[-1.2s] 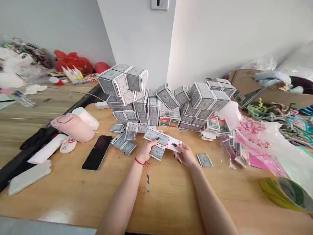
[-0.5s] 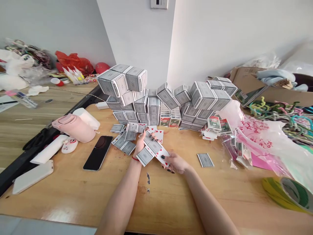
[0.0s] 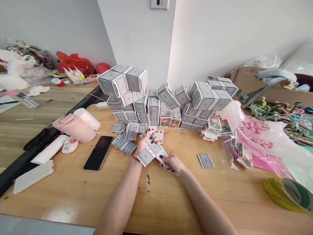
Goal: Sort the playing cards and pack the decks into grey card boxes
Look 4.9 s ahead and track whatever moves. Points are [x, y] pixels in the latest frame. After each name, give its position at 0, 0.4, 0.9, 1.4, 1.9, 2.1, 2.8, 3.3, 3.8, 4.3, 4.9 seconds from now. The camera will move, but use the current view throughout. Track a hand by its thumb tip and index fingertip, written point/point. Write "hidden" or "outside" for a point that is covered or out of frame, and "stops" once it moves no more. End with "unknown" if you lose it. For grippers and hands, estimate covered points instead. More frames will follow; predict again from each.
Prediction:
interlocked grey-backed card assembly: [150, 151] [152, 154] [152, 152] [151, 152] [154, 155] [152, 153] [153, 154] [174, 135] [158, 142] [158, 145] [162, 146]
left hand: [149, 133]/[151, 132] [151, 133]/[154, 135] [145, 131]/[149, 136] [145, 131]/[149, 136] [150, 132]/[152, 138] [147, 131]/[150, 136] [150, 133]/[153, 134] [149, 135]/[156, 126] [147, 134]/[151, 135] [148, 133]/[150, 139] [153, 135]/[156, 138]
right hand: [161, 157]/[162, 159] [162, 160]/[160, 158] [161, 158]/[163, 160] [160, 158]/[161, 158] [160, 158]/[162, 159] [160, 156]/[160, 157] [161, 156]/[161, 156] [179, 145]/[176, 141] [164, 148]/[165, 145] [160, 154]/[162, 156] [164, 156]/[167, 161]

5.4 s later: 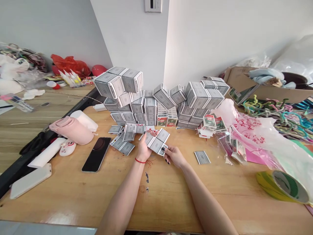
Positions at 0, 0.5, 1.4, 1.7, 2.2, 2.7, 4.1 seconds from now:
interlocked grey-backed card assembly: [157, 142] [159, 143] [164, 147] [168, 147] [166, 149] stops
left hand: [147, 133]/[151, 132] [149, 136]/[151, 137] [145, 134]/[162, 131] [160, 145]/[165, 136] [161, 144]/[162, 139] stops
right hand: [164, 148]/[165, 154] [164, 149]/[166, 155] [172, 143]/[171, 140] [177, 142]/[176, 134] [176, 142]/[174, 143] [175, 144]/[175, 146] [173, 144]/[173, 147]

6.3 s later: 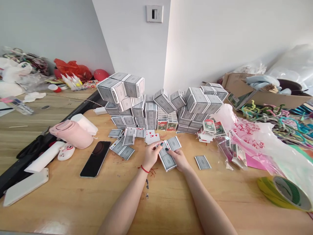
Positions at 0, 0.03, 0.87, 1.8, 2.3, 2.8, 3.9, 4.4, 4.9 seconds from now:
interlocked grey-backed card assembly: [169, 153] [169, 153] [171, 155] [173, 155] [172, 160] [168, 154] [161, 151] [160, 149] [160, 147]
left hand: [162, 146]/[164, 142] [162, 146]/[164, 143] [163, 150]/[166, 149] [167, 149]/[160, 157] [168, 150]/[161, 158] [161, 144]/[160, 152] [163, 147]/[160, 141] [163, 148]/[160, 141] [161, 146]/[158, 140]

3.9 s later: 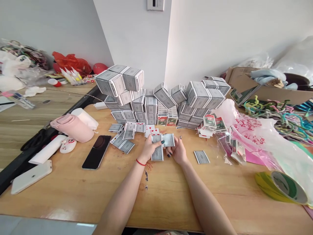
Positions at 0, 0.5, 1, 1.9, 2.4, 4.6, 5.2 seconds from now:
interlocked grey-backed card assembly: [160, 145] [159, 143] [159, 142] [156, 140] [156, 141] [159, 145] [158, 145]
red hearts playing card: [153, 131] [153, 131] [153, 131] [173, 135] [174, 137] hidden [167, 141]
left hand: [162, 142]/[160, 136] [162, 142]/[159, 136] [160, 141]/[157, 135] [157, 138]/[152, 133] [157, 140]/[153, 133] [160, 143]/[157, 136] [161, 142]/[156, 136]
right hand: [178, 138]/[168, 138] [162, 139]/[164, 131] unknown

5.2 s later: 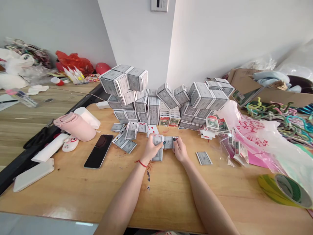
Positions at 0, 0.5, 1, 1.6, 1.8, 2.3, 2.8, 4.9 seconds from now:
right hand: [174, 140]/[175, 144] [173, 140]/[173, 144] [172, 140]/[174, 144] [171, 141]/[172, 141] [173, 139]/[171, 136] [174, 137]/[170, 134] [175, 138]/[170, 142] [163, 139]/[165, 140]

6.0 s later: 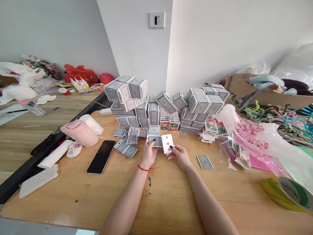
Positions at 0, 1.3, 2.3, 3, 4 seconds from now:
red hearts playing card: [168, 144] [166, 148] [165, 150] [165, 152] [169, 156]
right hand: [172, 148]/[171, 150] [171, 150]/[170, 153] [169, 151]/[168, 155] [170, 155]/[171, 160] [169, 150]/[169, 155]

